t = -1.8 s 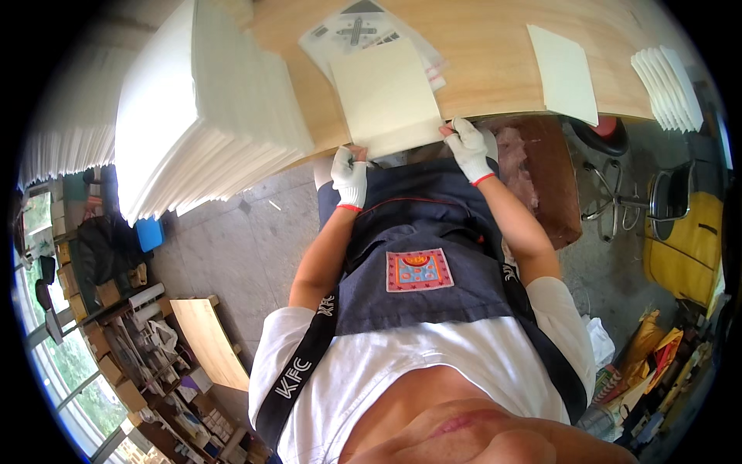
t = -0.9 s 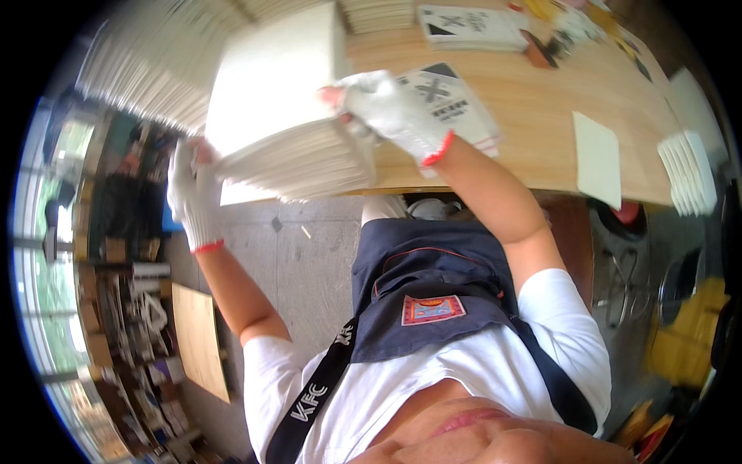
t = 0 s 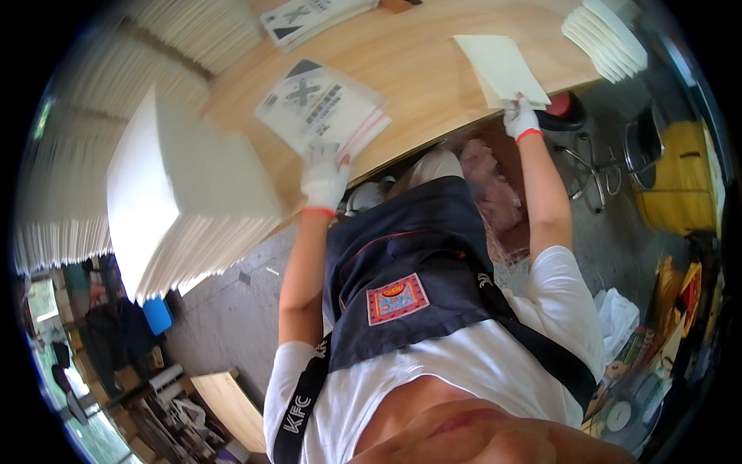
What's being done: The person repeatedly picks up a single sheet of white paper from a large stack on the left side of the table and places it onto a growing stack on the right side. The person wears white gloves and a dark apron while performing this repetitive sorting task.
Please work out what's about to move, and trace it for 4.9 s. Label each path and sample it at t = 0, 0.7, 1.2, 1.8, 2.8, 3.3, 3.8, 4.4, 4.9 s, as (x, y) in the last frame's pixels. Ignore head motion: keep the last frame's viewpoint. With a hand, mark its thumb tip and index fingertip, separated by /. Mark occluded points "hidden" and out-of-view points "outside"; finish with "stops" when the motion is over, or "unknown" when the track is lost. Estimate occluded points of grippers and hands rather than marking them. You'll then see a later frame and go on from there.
cream paper sheet: (502, 70) (410, 160) (393, 137) (378, 163) (337, 136) (337, 139) (335, 148) (333, 150) (156, 212)
clear printed plastic sleeve: (321, 113) (317, 105) (312, 105) (323, 112) (335, 131) (337, 135) (337, 149) (333, 147) (156, 212)
left hand: (343, 159)/(334, 145) (335, 143)/(331, 131) (319, 144)/(324, 131) (355, 165)/(375, 150) (346, 208)/(352, 203) (342, 213)/(347, 207) (340, 212)/(335, 214) (318, 199)/(322, 205) (131, 299)/(136, 292)
right hand: (520, 93)/(513, 94) (477, 153)/(462, 145) (448, 160)/(443, 155) (432, 198)/(422, 189) (360, 205)/(363, 198) (358, 210)/(357, 203) (458, 180)/(458, 165) (403, 155)/(409, 160) (248, 154)/(268, 169)

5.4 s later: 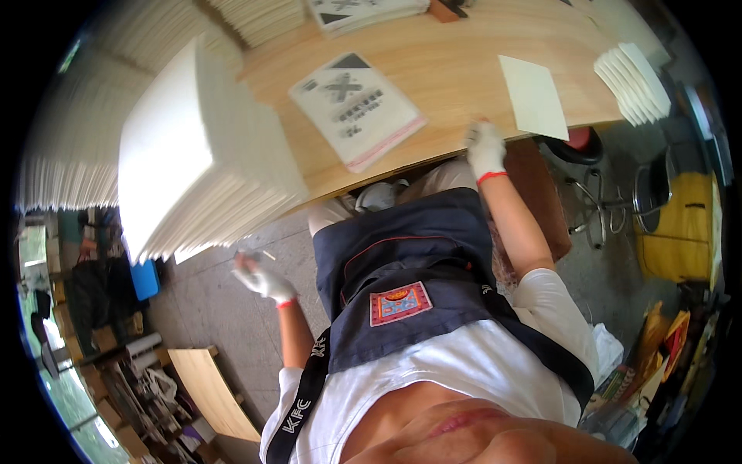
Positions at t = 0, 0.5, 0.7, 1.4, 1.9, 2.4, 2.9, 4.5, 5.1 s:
cream paper sheet: (533, 97) (538, 93) (516, 86) (428, 156) (420, 168) (367, 129) (369, 130) (360, 132) (363, 145)
clear printed plastic sleeve: (356, 111) (356, 111) (362, 106) (356, 100) (354, 110) (362, 124) (365, 129) (360, 135) (364, 147)
left hand: (250, 255)/(245, 249) (362, 158)/(361, 143) (354, 153)/(352, 135) (346, 144)/(355, 130) (373, 162)/(394, 148) (399, 194)/(402, 188) (369, 202)/(374, 203) (360, 203)/(368, 201) (348, 218)/(344, 213)
right hand: (485, 122)/(477, 119) (557, 118)/(552, 121) (546, 121)/(543, 117) (479, 173)/(475, 162) (476, 189)/(469, 180) (423, 170)/(408, 163) (378, 203)/(380, 198) (381, 199)/(381, 194) (518, 192)/(519, 190)

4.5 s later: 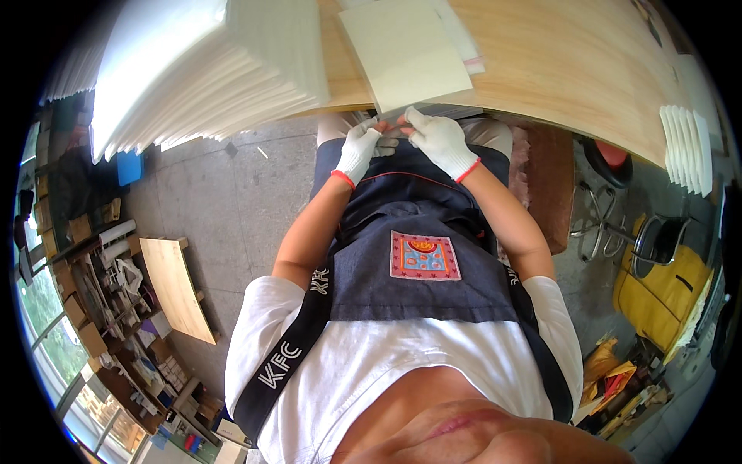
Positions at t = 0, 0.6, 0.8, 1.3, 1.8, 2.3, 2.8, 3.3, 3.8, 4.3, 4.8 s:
cream paper sheet: (406, 52) (403, 66) (399, 64) (392, 63) (366, 7) (159, 4) (154, 0) stops
clear printed plastic sleeve: (406, 55) (403, 68) (399, 66) (392, 63) (366, 7) (159, 4) (154, 0) stops
left hand: (381, 125)/(389, 126) (362, 138)/(360, 131) (377, 133)/(376, 128) (357, 114)/(355, 123) (296, 151)/(271, 164) (89, 131)/(67, 121) (422, 141)/(435, 125) (521, 143)/(539, 125) (517, 123)/(544, 104) (520, 119)/(544, 103) (515, 122)/(537, 102)
right hand: (407, 129)/(408, 123) (542, 175)/(544, 174) (481, 138)/(485, 114) (465, 86)/(475, 84) (445, 56)/(429, 62) outside (436, 140)/(425, 143) (500, 191)/(492, 183) (521, 160)/(514, 158) (541, 148)/(535, 143) (579, 121)/(572, 115)

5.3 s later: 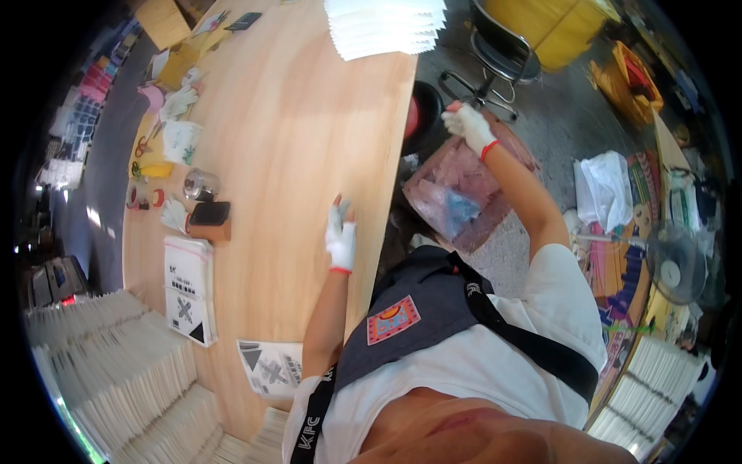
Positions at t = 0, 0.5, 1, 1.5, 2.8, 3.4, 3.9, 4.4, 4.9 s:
staggered stack of white paper: (385, 23) (390, 18) (387, 20) (374, 54) (317, 195) (311, 267) stops
cream paper sheet: hidden (387, 3) (388, 4) (374, 36) (311, 181) (308, 179) (302, 185) (319, 150) (343, 250)
black round stool: hidden hidden hidden hidden (425, 424) (476, 429) hidden hidden hidden
left hand: (350, 212)/(340, 197) (361, 89)/(368, 89) (369, 66)/(371, 65) (340, 101)/(346, 98) (376, 363)/(371, 359) (466, 385)/(457, 390) (443, 383)/(441, 382) (366, 400)/(359, 396) (324, 371)/(314, 370)
right hand: (458, 107)/(450, 108) (451, 21)/(440, 22) (455, 24)/(445, 25) (437, 57)/(429, 57) (411, 175)/(402, 177) (400, 260)/(402, 266) (365, 256)/(368, 269) (377, 225)/(373, 224) (404, 279)/(390, 272)

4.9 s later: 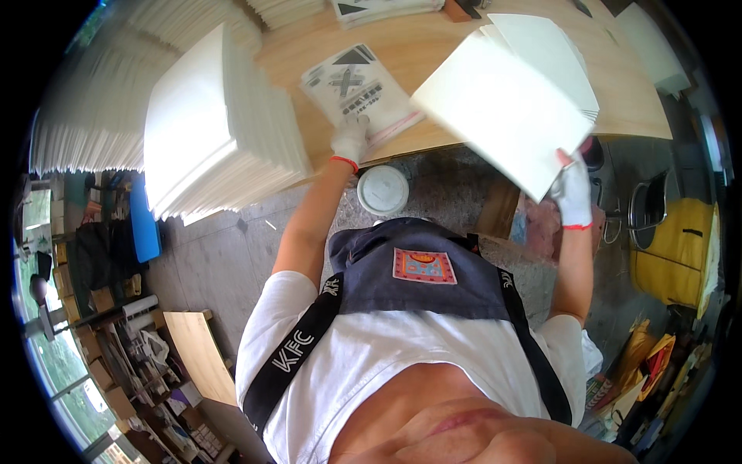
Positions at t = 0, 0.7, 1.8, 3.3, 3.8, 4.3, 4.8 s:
cream paper sheet: (503, 114) (421, 137) (395, 155) (396, 112) (395, 119) (389, 121) (392, 113)
clear printed plastic sleeve: (359, 95) (354, 85) (358, 98) (396, 116) (396, 123) (389, 121) (392, 113)
left hand: (364, 137)/(363, 127) (351, 134)/(356, 117) (413, 184)/(414, 173) (376, 176)/(380, 178) (361, 201)/(353, 184) (367, 171)/(364, 171) (372, 152)/(373, 157)
right hand: (558, 147)/(553, 137) (457, 169)/(452, 163) (423, 193)/(418, 186) (388, 177)/(391, 172) (506, 200)/(509, 189) (435, 148)/(441, 147) (446, 137)/(454, 146)

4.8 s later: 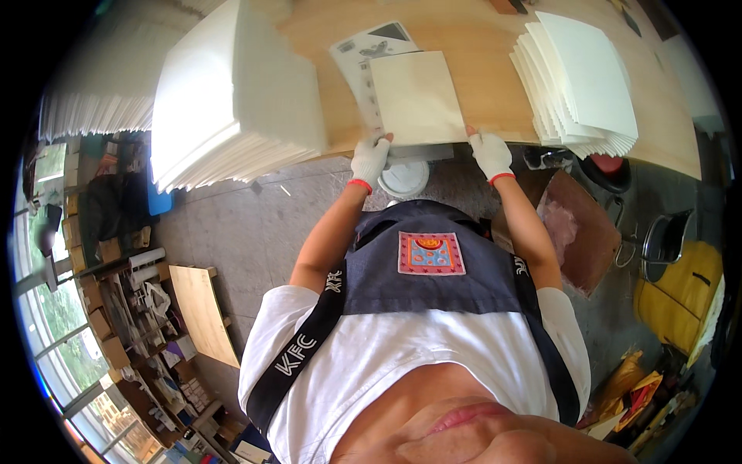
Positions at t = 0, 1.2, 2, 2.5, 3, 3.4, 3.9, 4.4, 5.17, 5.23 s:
cream paper sheet: (417, 99) (195, 89) stops
clear printed plastic sleeve: (417, 99) (195, 89) stops
cream paper sheet: (589, 74) (589, 74) (591, 77) (588, 92) (462, 167) (461, 169) (468, 144) (458, 129) (414, 100) (408, 94)
clear printed plastic sleeve: hidden (400, 82) (413, 74) (407, 74) (403, 73) (405, 72) (402, 72) (396, 67) (406, 90) (402, 88)
left hand: (390, 137)/(392, 142) (401, 167)/(395, 139) (407, 124)/(410, 108) (404, 118)/(408, 108) (403, 117)/(406, 109) (404, 117)/(408, 110) (390, 113)/(395, 106) (386, 114)/(393, 98) (426, 162)/(428, 159) (427, 164)/(429, 161)
right hand: (471, 131)/(478, 141) (588, 136)/(575, 135) (594, 122)/(587, 122) (606, 155)/(606, 143) (510, 192)/(499, 186) (509, 191)/(497, 186) (503, 177)/(499, 169) (478, 170)/(477, 163) (446, 147)/(436, 143) (443, 142)/(432, 140)

